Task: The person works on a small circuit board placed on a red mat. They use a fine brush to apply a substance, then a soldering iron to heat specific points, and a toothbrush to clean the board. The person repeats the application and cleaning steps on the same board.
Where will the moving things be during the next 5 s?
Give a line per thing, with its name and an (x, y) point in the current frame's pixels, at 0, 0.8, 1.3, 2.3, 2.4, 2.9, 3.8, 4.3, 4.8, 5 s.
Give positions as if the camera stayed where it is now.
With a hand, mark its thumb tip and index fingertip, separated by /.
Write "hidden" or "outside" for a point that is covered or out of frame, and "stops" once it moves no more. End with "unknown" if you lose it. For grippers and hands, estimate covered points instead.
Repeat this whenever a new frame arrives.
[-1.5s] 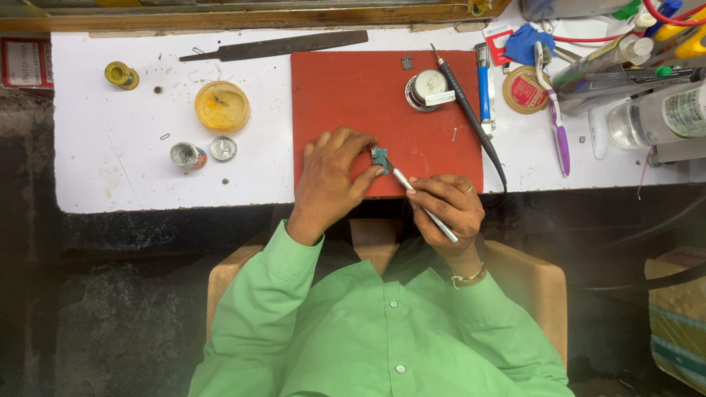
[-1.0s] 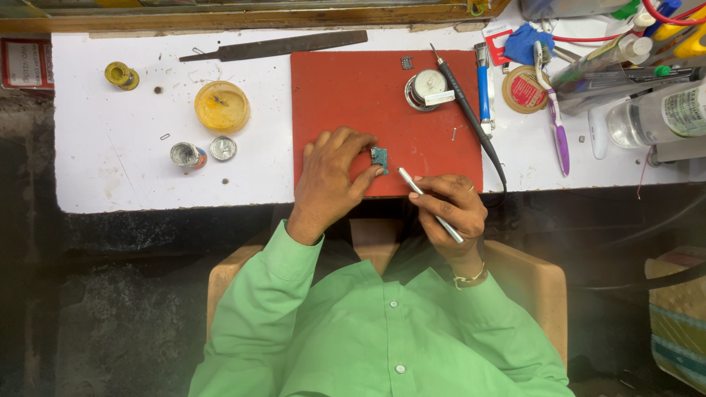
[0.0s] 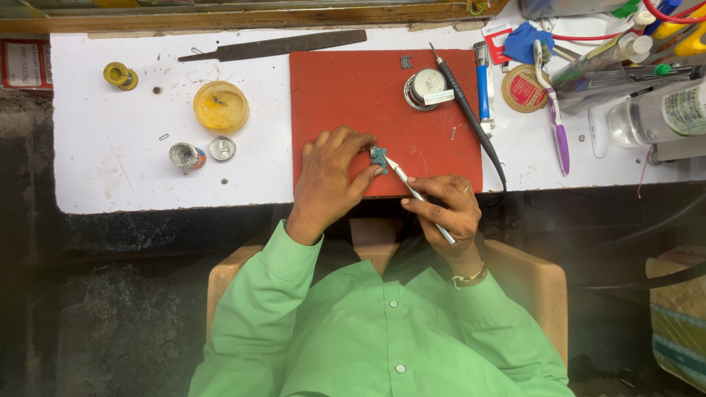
silver craft knife: (419, 200) (421, 199) (424, 202) (419, 196) (418, 195) (418, 195) (417, 202) (418, 206) (437, 201) (452, 195)
right hand: (409, 201)/(405, 200) (413, 200)/(406, 199) (413, 205)/(409, 204) (412, 195)/(404, 194) (411, 195)/(404, 194) (409, 196)/(403, 196) (405, 201)/(403, 202) (409, 207)/(406, 208) (423, 198)/(430, 193) (441, 194)/(449, 185)

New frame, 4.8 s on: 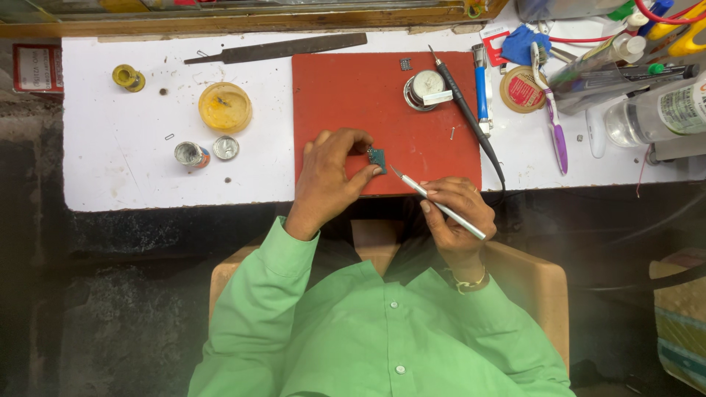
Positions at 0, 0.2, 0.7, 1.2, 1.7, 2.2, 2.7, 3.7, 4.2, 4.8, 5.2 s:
silver craft knife: (437, 202) (452, 195) (452, 191) (448, 195) (446, 195) (453, 193) (450, 194) (451, 194) (448, 196) (462, 180) (455, 175)
left hand: (379, 171)/(370, 145) (375, 163)/(365, 143) (379, 155)/(379, 140) (381, 158)/(380, 141) stops
right hand: (423, 199)/(430, 194) (441, 194)/(449, 185) (440, 192)/(449, 183) (433, 195)/(443, 188) (431, 195)/(440, 189) (437, 194)/(447, 187) (434, 195)/(443, 189) (435, 195)/(444, 189) (432, 195)/(441, 189) (456, 178)/(463, 172) (449, 172)/(454, 168)

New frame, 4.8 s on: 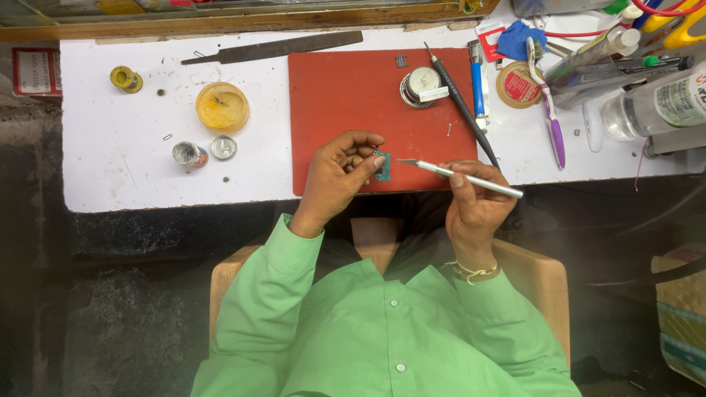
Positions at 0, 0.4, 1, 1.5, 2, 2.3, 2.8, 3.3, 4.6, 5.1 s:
small teal circuit board: (383, 165) (382, 165) (382, 166) (383, 166) (382, 166) (382, 166) (383, 167) (383, 161) (381, 148) (381, 148)
silver craft knife: (460, 176) (453, 172) (457, 167) (458, 169) (453, 172) (453, 172) (450, 181) (473, 177) (574, 168) outside
left hand: (381, 159)/(381, 140) (381, 159)/(382, 142) (381, 161)/(383, 143) (382, 162)/(384, 144) (382, 162)/(384, 144) (382, 161)/(383, 144) (381, 160)/(382, 143) (384, 154)/(384, 138) (334, 392)/(338, 384) unknown
right hand: (455, 175)/(462, 169) (447, 169)/(452, 165) (447, 162)/(451, 163) (452, 165)/(454, 162) (447, 168)/(450, 165) (448, 169)/(452, 165) (442, 178)/(448, 171) (469, 176)/(475, 168) (584, 173)/(600, 141) outside

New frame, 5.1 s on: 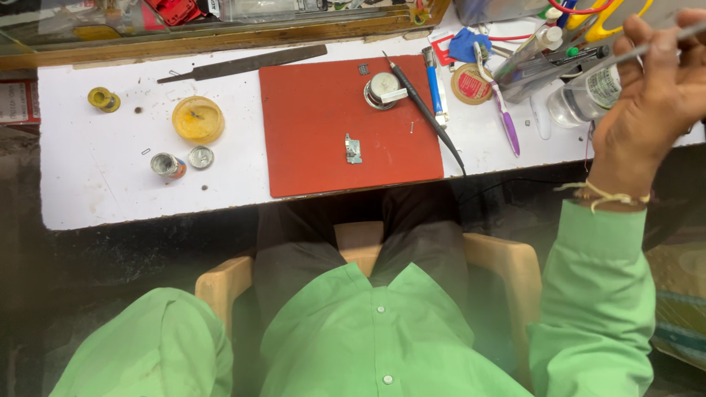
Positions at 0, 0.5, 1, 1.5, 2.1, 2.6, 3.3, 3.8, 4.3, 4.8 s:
silver craft knife: (645, 49) (615, 20) hidden hidden hidden hidden hidden hidden hidden hidden
black soldering iron: (418, 103) (418, 103) (418, 103) (419, 102) (405, 171) (426, 184) (450, 172) (453, 173) (450, 198) (469, 201)
right hand: (655, 42)/(679, 22) (592, 46)/(606, 22) (561, 128)/(617, 98) (439, 141)/(448, 131) (450, 212)/(453, 198) (429, 254)/(460, 207) (474, 175)/(456, 171) (448, 166)/(445, 154) (449, 191)/(445, 184) (489, 196)/(469, 194)

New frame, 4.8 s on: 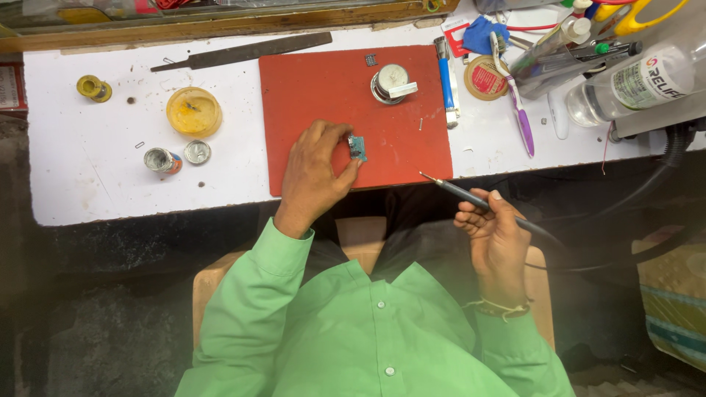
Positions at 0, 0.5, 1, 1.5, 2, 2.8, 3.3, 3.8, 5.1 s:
black soldering iron: (477, 200) (446, 193) (424, 194) (422, 198) (422, 197) (421, 197) (421, 197) (421, 196) (418, 190)
right hand: (497, 195)/(476, 192) (434, 193)/(434, 176) (411, 190)/(415, 176) (408, 193)/(410, 180) unknown

